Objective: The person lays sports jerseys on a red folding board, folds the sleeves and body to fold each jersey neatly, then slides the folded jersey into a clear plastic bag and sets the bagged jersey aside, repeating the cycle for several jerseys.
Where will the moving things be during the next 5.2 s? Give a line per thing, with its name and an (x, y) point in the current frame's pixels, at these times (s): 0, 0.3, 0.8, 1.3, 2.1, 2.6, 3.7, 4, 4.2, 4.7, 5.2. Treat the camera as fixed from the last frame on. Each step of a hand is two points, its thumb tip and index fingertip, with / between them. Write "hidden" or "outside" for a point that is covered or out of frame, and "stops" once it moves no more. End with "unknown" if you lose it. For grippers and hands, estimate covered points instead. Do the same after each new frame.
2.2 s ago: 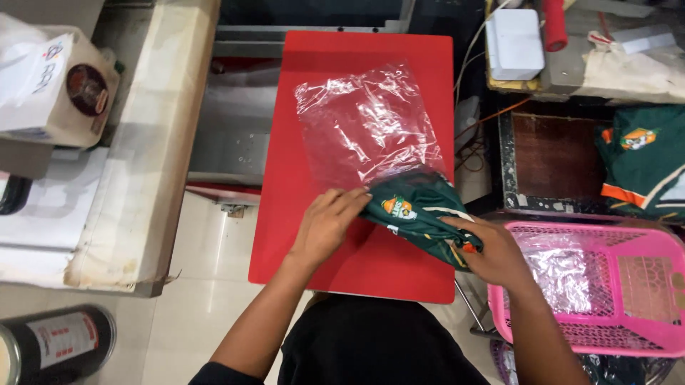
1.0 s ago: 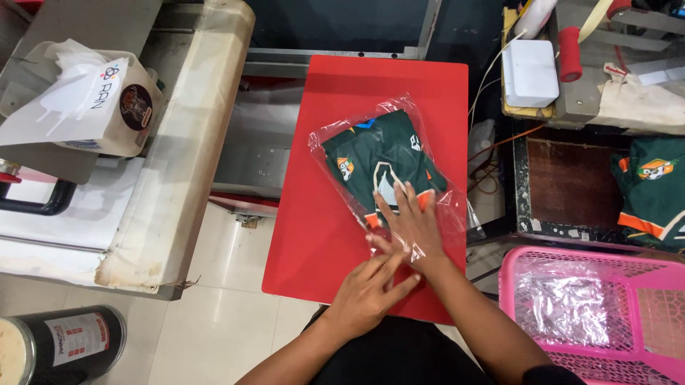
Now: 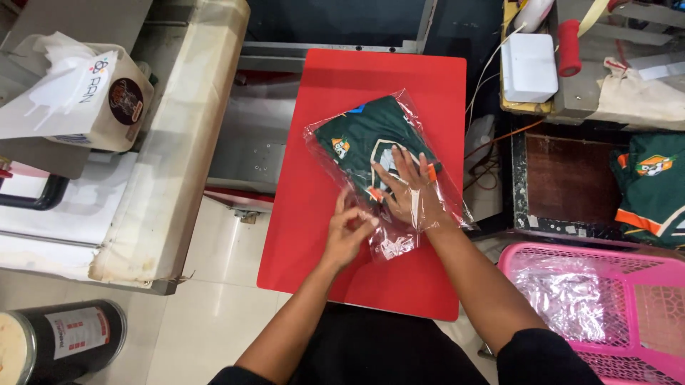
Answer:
green jersey with white lettering: (375, 150) (403, 133) (387, 156) (386, 157) (385, 178) (384, 176) (381, 185) (383, 180) (384, 179) (426, 199) (518, 338)
clear plastic bag: (383, 171) (411, 153) (395, 179) (393, 181) (388, 203) (384, 176) (384, 184) (384, 180) (384, 179) (432, 195) (518, 338)
left hand: (377, 223)/(375, 221) (485, 229)/(474, 218) (361, 246)/(346, 236) (343, 262)/(345, 272) (344, 259)/(356, 249) (333, 188)/(333, 200) (379, 175)/(372, 149) (332, 153)/(329, 134) (360, 177)/(354, 166) (383, 212)/(387, 205) (442, 289)/(441, 267)
right hand: (383, 189)/(377, 159) (423, 189)/(415, 158) (445, 240)/(426, 230) (477, 241)/(476, 250) (451, 254)/(437, 248) (437, 180)/(439, 191) (384, 182)/(389, 151) (452, 144)/(444, 128) (473, 149)/(454, 131) (486, 285)/(503, 266) (565, 362)/(566, 348)

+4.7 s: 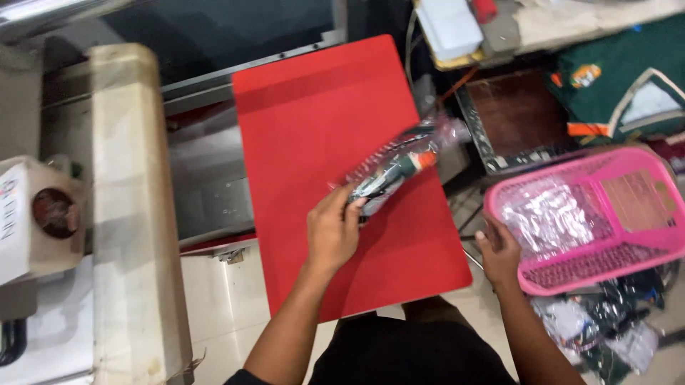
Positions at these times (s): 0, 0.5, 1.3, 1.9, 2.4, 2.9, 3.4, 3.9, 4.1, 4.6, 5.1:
green jersey with white lettering: (394, 173) (518, 263) hidden hidden hidden hidden hidden hidden hidden hidden hidden
clear plastic bag: (398, 168) (518, 263) hidden hidden hidden hidden hidden hidden hidden hidden hidden
green jersey with long orange sleeves: (626, 86) (626, 86) (626, 86) (608, 78) (605, 99) (505, 244) (420, 189) (391, 198) (291, 234) (367, 220) (354, 213)
left hand: (359, 202)/(360, 193) (438, 249)/(431, 230) (472, 331)/(458, 324) (499, 283)/(497, 280) (541, 211)/(556, 214) (495, 229)/(515, 213) (346, 199)/(354, 179) (290, 220)/(299, 176) (248, 247)/(258, 202) (290, 240)/(262, 215) (279, 239)/(256, 226)
right hand: (475, 228)/(483, 206) (564, 267)/(560, 254) (627, 181)/(648, 157) (634, 102)/(631, 84) (627, 137)/(622, 120) (606, 269)/(618, 230) (479, 161)/(461, 154) (407, 169)/(406, 152) (321, 198)/(316, 178) (468, 194)/(466, 175) (436, 194)/(417, 171)

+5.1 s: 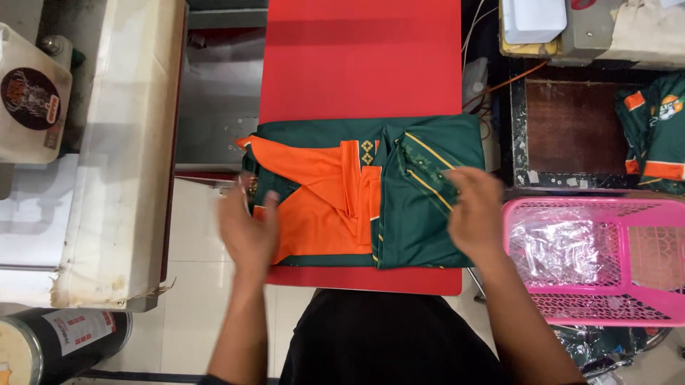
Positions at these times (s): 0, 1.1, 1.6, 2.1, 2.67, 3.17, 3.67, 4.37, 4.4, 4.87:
green jersey with long orange sleeves: (364, 195) (394, 193) (352, 193) (357, 191) (355, 192) (351, 184) (362, 167) (359, 161) stops
left hand: (279, 199)/(258, 179) (540, 295)/(554, 249) (348, 219)/(344, 209) (315, 212)/(308, 193) (318, 212)/(319, 198) (217, 73)/(227, 63) unknown
right hand: (457, 200)/(445, 170) (558, 184)/(543, 176) (477, 209)/(477, 190) (502, 165)/(500, 157) (428, 215)/(437, 175) (469, 176)/(471, 167) (473, 86)/(472, 75) (464, 180)/(466, 183) (465, 178)/(467, 181) (485, 143)/(492, 144)

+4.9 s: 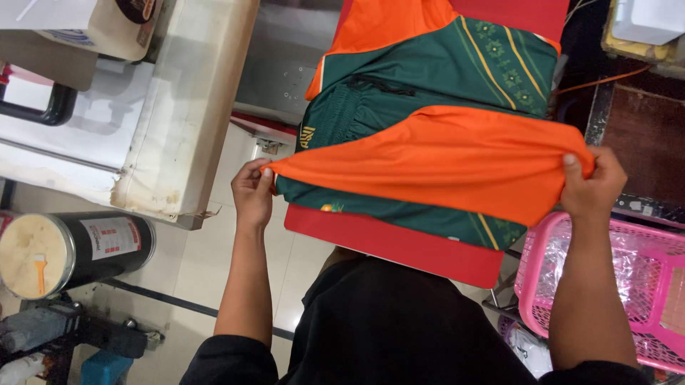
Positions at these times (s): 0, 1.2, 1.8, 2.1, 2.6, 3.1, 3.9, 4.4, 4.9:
green jersey with long orange sleeves: (423, 134) (428, 126) (425, 126) (425, 126) (424, 131) (433, 114) (411, 161) (405, 153) (390, 145)
left hand: (272, 163)/(272, 155) (302, 158)/(306, 148) (336, 174)/(335, 146) (381, 169)/(381, 135) (357, 13)/(338, 4) outside (330, 166)/(329, 139) (336, 173)/(347, 157) (289, 114)/(297, 113)
right hand: (561, 146)/(569, 149) (534, 214)/(537, 205) (523, 194)/(544, 170) (503, 159)/(530, 129) (544, 78)/(561, 49) (589, 122)/(593, 124) (534, 182)/(539, 168) (349, 53)/(363, 12) (549, 127)/(541, 130)

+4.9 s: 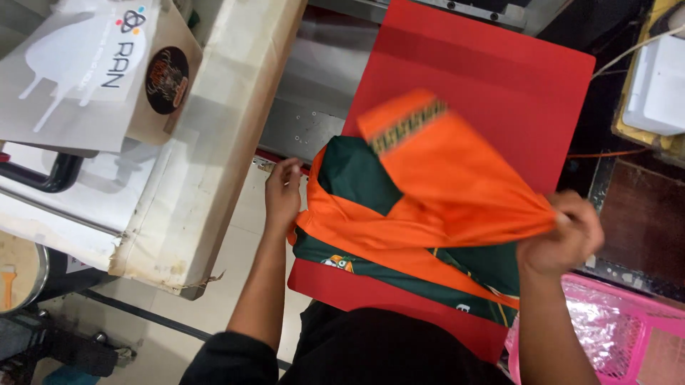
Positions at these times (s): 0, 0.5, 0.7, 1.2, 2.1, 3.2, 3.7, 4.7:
green jersey with long orange sleeves: (407, 219) (413, 216) (409, 215) (414, 223) (420, 238) (408, 253) (407, 239) (412, 229)
left hand: (301, 163)/(307, 160) (297, 156)/(293, 137) (279, 154)/(273, 138) (287, 152)/(282, 139) (366, 288)/(369, 254) outside outside/(326, 363) (384, 72)/(379, 31)
right hand: (560, 213)/(552, 215) (461, 250)/(478, 223) (423, 241)/(415, 210) (396, 277)/(389, 251) (595, 232)/(583, 233) (316, 295)/(307, 254) (289, 289)/(284, 261) (409, 225)/(410, 210)

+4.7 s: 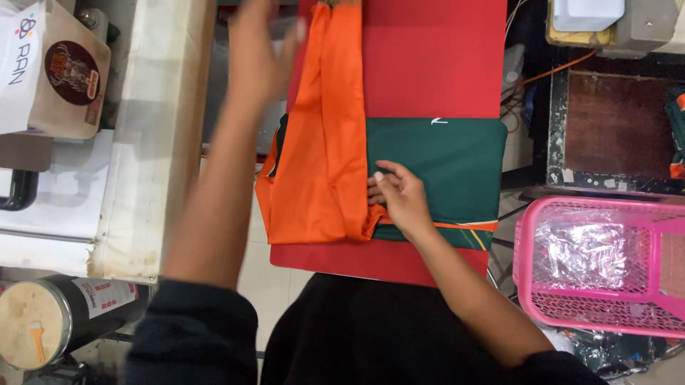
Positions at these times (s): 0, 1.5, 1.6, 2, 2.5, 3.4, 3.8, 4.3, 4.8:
green jersey with long orange sleeves: (375, 176) (379, 175) (381, 173) (382, 173) (380, 172) (380, 172) (380, 172) (350, 181) (391, 183)
left hand: (301, 27)/outside (279, 153)/(268, 137) (287, 108)/(279, 106) (298, 57)/(292, 61) (283, 198)/(264, 186) (342, 165)/(332, 133) (374, 177)/(360, 137) (482, 245)/(487, 207) (486, 243)/(491, 205)
right hand: (376, 177)/(376, 164) (387, 126)/(394, 121) (363, 96)/(377, 88) (373, 50)/(384, 54) (393, 219)/(414, 188) (353, 190)/(361, 152) (477, 206)/(491, 180) (475, 177)/(438, 183) (560, 204)/(550, 199)

